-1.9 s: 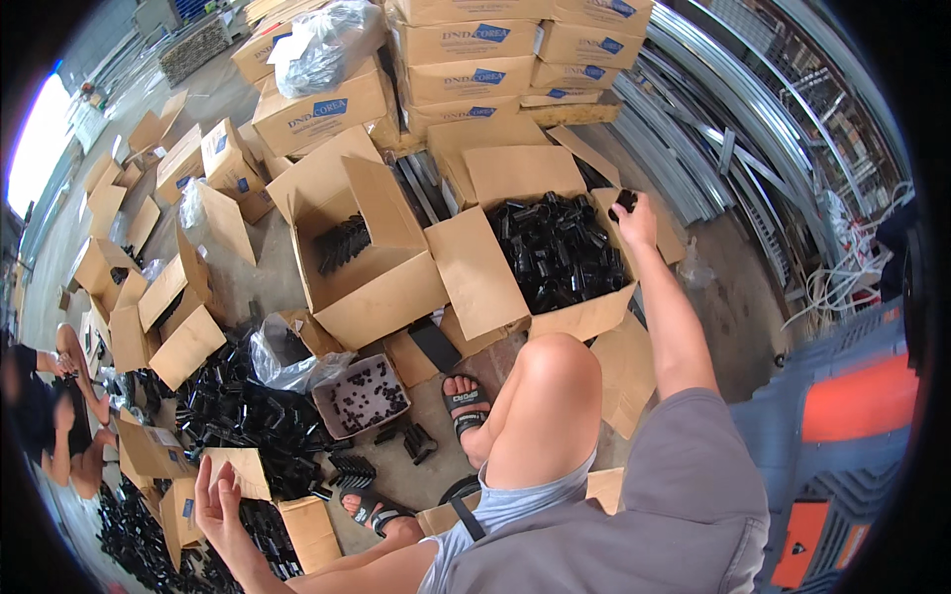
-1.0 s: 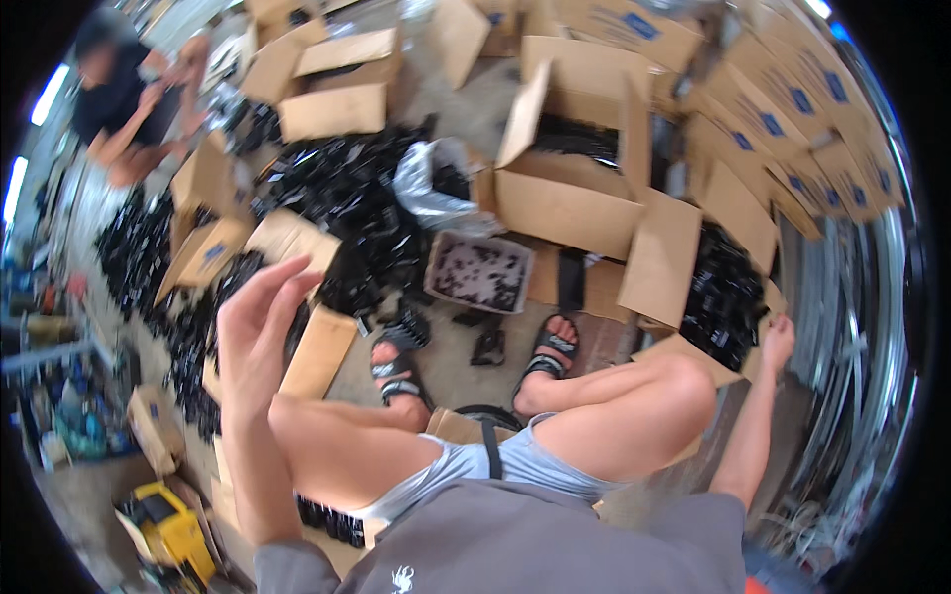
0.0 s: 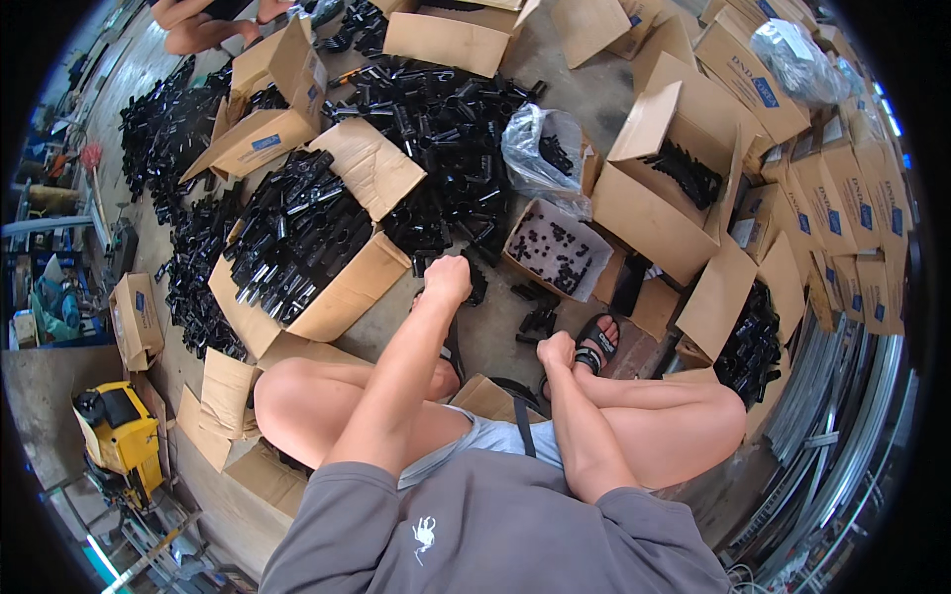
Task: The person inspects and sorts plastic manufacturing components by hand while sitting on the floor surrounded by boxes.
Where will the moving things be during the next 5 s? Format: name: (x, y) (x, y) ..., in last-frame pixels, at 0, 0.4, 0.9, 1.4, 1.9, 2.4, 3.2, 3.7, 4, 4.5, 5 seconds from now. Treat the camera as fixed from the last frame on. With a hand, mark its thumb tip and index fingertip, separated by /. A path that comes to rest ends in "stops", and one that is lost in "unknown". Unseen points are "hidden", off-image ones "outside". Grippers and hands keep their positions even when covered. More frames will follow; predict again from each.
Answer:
black pipe joint half: hidden (564, 318) (551, 287) (569, 219) (574, 238) (566, 216) (563, 209) (542, 204) (522, 191) (458, 139) (484, 136)
black pipe joint half: hidden (426, 261) (485, 250) (543, 237) (542, 243) (546, 213) (548, 203) (526, 198) (504, 185) (446, 136) (473, 134)
left hand: (457, 284)/(454, 277) (458, 275)/(451, 268) (476, 225)/(483, 239) (547, 222)/(549, 211) (542, 267)/(549, 235) (567, 229)/(550, 182) (565, 220)/(539, 147) (535, 216)/(523, 165) (511, 196)/(496, 155) (462, 156)/(446, 125) (479, 151)/(464, 123)
right hand: (549, 343)/(555, 341) (567, 331)/(578, 330) (553, 295)/(558, 289) (575, 249)/(565, 224) (581, 243)/(577, 213) (585, 225)/(590, 192) (586, 231)/(589, 193) (571, 223)/(572, 189) (564, 199)/(553, 170) (559, 144)/(557, 144) (551, 164)/(551, 168)

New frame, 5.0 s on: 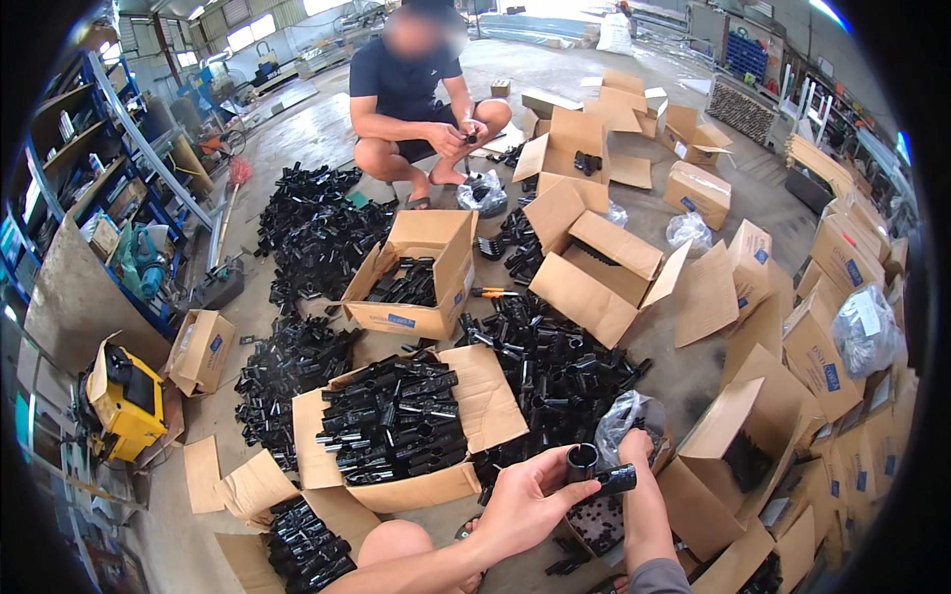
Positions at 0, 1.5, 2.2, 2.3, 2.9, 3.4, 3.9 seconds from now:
black pipe joint half: (600, 472) (575, 465) (603, 493) (603, 498) (585, 508) (599, 515) (595, 525)
black pipe joint half: (593, 468) (570, 460) (597, 487) (600, 492) (580, 506) (593, 515) (589, 527)
small black bolt: hidden (605, 494) (596, 513) (594, 516) hidden hidden hidden
left hand: (592, 485)/(590, 453) (543, 457)/(559, 434) (590, 518)/(599, 473) (588, 521)/(608, 484) (580, 489)/(592, 482) (591, 499)/(599, 485) (593, 513)/(600, 498)
right hand: (631, 439)/(630, 441) (606, 507)/(618, 497) (619, 513)/(621, 496) (616, 506)/(614, 491) (592, 503)/(603, 484) (611, 504)/(616, 488) (623, 510)/(612, 503)

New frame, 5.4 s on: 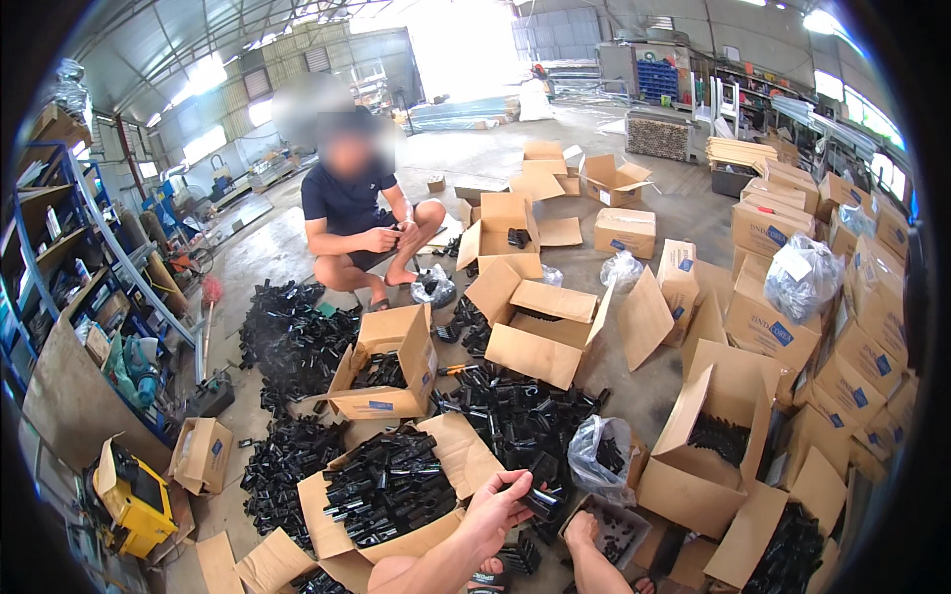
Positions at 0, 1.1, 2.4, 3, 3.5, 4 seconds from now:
black pipe joint half: (535, 489) (520, 476) (526, 474) stops
small black nut: hidden (569, 477) (547, 481) (554, 481) stops
left hand: (527, 475)/(525, 476) (513, 470)/(511, 460) (530, 484)/(521, 468) stops
right hand: (576, 518)/(576, 521) (573, 483)/(573, 474) (543, 486)/(544, 474) stops

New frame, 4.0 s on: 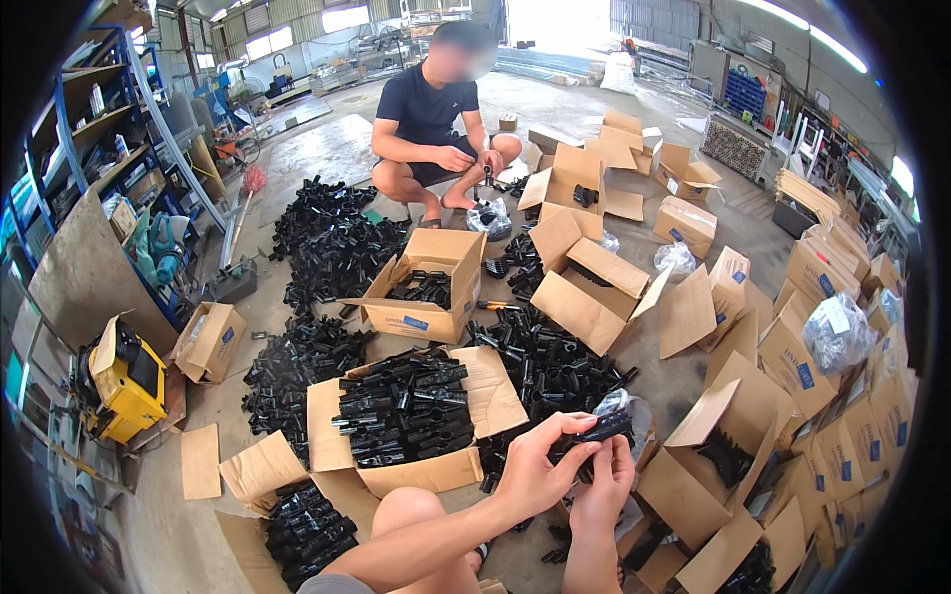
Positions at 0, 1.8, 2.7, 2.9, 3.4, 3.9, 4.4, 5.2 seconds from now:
black pipe joint half: (599, 434) (594, 459) (554, 446) (565, 448) (566, 441) (566, 419) (564, 395) (570, 406)
black pipe joint half: (594, 431) (588, 456) (550, 442) (562, 446) (562, 437) (561, 415) (559, 391) (565, 402)
small black bolt: hidden hidden hidden hidden hidden (639, 407) (588, 417) (585, 424)
left hand: (592, 444)/(589, 424) (593, 463)/(595, 443) (541, 461)/(547, 431) (563, 462)/(567, 430) (564, 458)/(567, 425) (560, 432)/(558, 408) (534, 382)/(548, 379) (546, 397)/(551, 379)
right hand: (601, 443)/(603, 433) (599, 482)/(608, 465) (649, 414)/(649, 416) (626, 424)/(625, 424) (616, 432)/(615, 431) (644, 413)/(648, 406) (591, 426)/(599, 416) (586, 426)/(595, 419)

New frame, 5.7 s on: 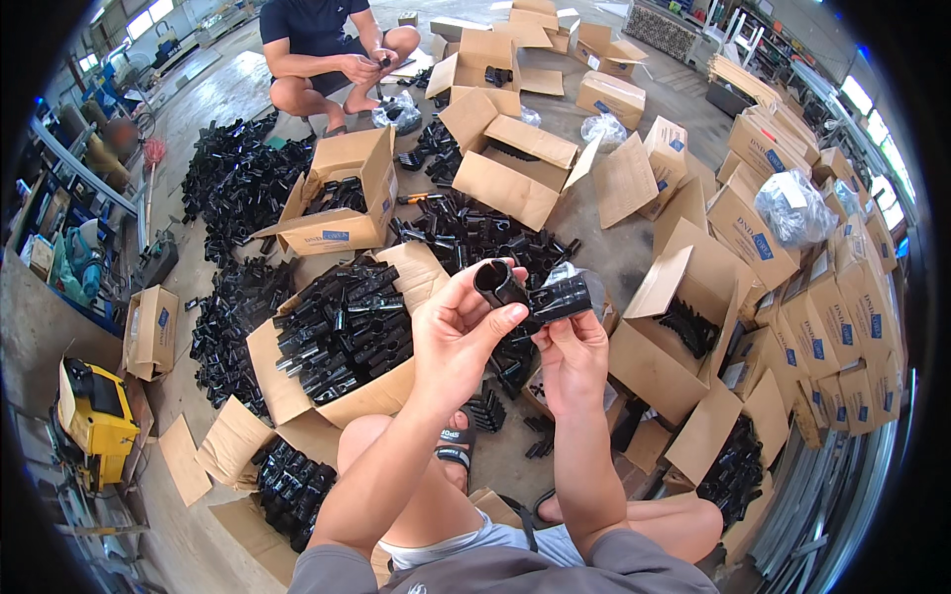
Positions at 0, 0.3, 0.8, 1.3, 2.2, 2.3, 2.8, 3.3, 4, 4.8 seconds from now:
black pipe joint half: (530, 298) (536, 302) (551, 322) (543, 346) (522, 328) (521, 326) (534, 320) (531, 305) stops
black pipe joint half: (522, 293) (527, 298) (545, 317) (538, 347) (517, 329) (516, 328) (530, 318) (526, 302) stops
small black nut: hidden hidden hidden hidden hidden hidden (573, 327) (541, 316) stops
left hand: (522, 310)/(507, 261) (528, 316)/(514, 265) (529, 352)/(547, 301) (533, 329)/(538, 325) (503, 307)/(507, 308) (503, 308)/(505, 307) (523, 313)/(515, 299) (529, 320)/(519, 298) (516, 318)/(506, 296) (521, 325)/(510, 300)
right hand: (558, 316)/(560, 305) (563, 323)/(557, 314) (561, 327)/(553, 319) (548, 339)/(549, 323) (564, 388)/(567, 385) (564, 387)/(566, 385) (572, 335)/(575, 322) (545, 325)/(549, 311) stops

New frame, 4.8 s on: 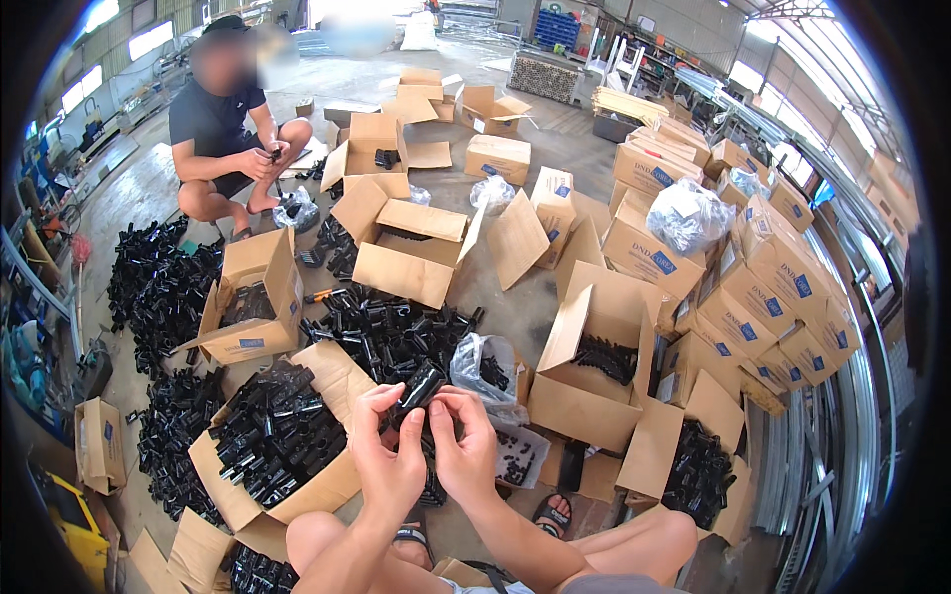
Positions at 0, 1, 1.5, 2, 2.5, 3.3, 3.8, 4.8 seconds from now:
black pipe joint half: (416, 395) (417, 397) (425, 396) (426, 415) (447, 428) (670, 457) (721, 501) hidden
black pipe joint half: (412, 392) (413, 393) (420, 392) (422, 410) (442, 424) (669, 453) (720, 497) hidden
left hand: (417, 413)/(402, 394) (416, 413)/(404, 394) (421, 413)/(410, 395) (430, 422)/(419, 390) (434, 415)/(419, 386) (455, 454)/(446, 407) (450, 434)/(450, 401) (402, 404)/(396, 387)
right hand: (436, 407)/(438, 397) (434, 410)/(437, 395) (438, 410)/(438, 396) (475, 408)/(469, 397) (460, 436)/(447, 405) (659, 459)/(668, 446) (718, 502)/(718, 508) (452, 499)/(460, 497)

